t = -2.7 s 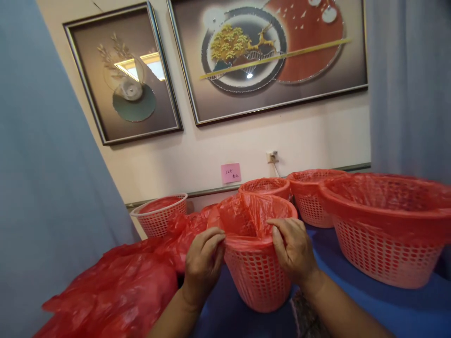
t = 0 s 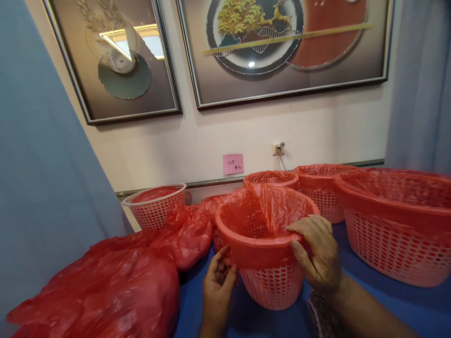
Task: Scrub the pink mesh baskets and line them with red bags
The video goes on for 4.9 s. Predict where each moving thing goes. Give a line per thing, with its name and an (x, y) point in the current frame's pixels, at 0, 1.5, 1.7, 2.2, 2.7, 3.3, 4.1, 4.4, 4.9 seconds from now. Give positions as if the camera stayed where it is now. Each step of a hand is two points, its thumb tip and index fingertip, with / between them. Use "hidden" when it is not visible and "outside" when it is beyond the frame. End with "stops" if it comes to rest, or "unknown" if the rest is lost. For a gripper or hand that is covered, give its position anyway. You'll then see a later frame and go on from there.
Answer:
red plastic liner bag: (266, 223) (269, 222) (270, 221) (274, 219) (274, 219) (272, 220) stops
left hand: (237, 262)/(227, 248) (233, 280)/(211, 255) (234, 281)/(214, 254) (238, 278)/(222, 252) (239, 276)/(226, 252) (239, 275)/(228, 251) (240, 276)/(230, 253) (240, 277)/(230, 254) (242, 279)/(233, 255)
right hand: (295, 240)/(288, 233) (297, 250)/(278, 220) (298, 230)/(280, 206) (313, 207)/(298, 203) (294, 197)/(294, 203) (315, 203)/(311, 206) (308, 224)/(309, 228) unknown

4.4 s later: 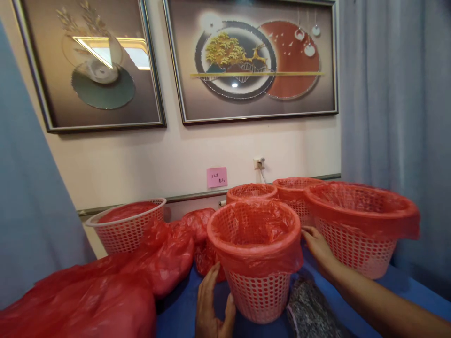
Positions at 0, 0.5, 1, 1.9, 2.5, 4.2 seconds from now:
pink mesh basket: (256, 274) (256, 274) (256, 274) (256, 277) (252, 266) hidden
pink mesh basket with red liner: (358, 227) (358, 227) (358, 227) (358, 227) (358, 227) (382, 223)
left hand: (226, 295)/(217, 271) (228, 297)/(220, 272) (228, 298)/(222, 275) (231, 300)/(227, 276) (229, 288)/(226, 269) unknown

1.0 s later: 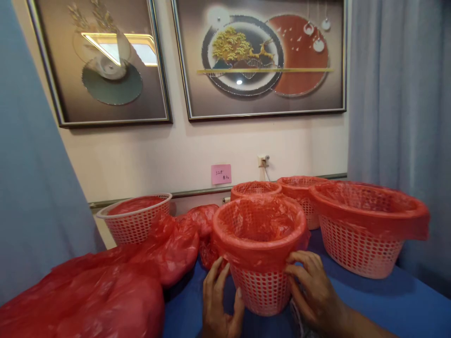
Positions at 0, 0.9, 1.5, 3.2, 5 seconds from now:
pink mesh basket: (261, 269) (261, 270) (256, 259) hidden hidden
pink mesh basket with red liner: (365, 227) (365, 227) (365, 227) (387, 221) (334, 220)
left hand: (233, 289)/(228, 266) (236, 291)/(232, 268) (234, 280)/(231, 262) unknown
right hand: (299, 279)/(287, 273) (298, 233)/(287, 219) (394, 249)/(410, 236) (392, 219)/(385, 201) unknown

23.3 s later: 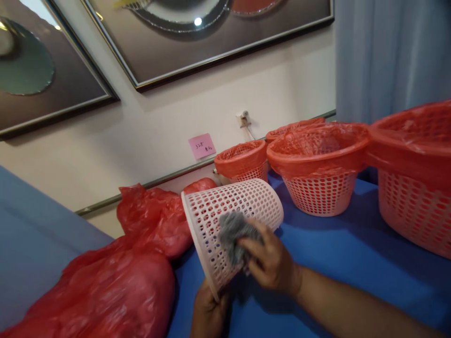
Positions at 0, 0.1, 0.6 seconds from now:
gray cleaning cloth: (237, 236) (255, 216) (255, 222)
right hand: (252, 261)/(237, 245) (261, 238)/(250, 218) (260, 240)/(252, 220)

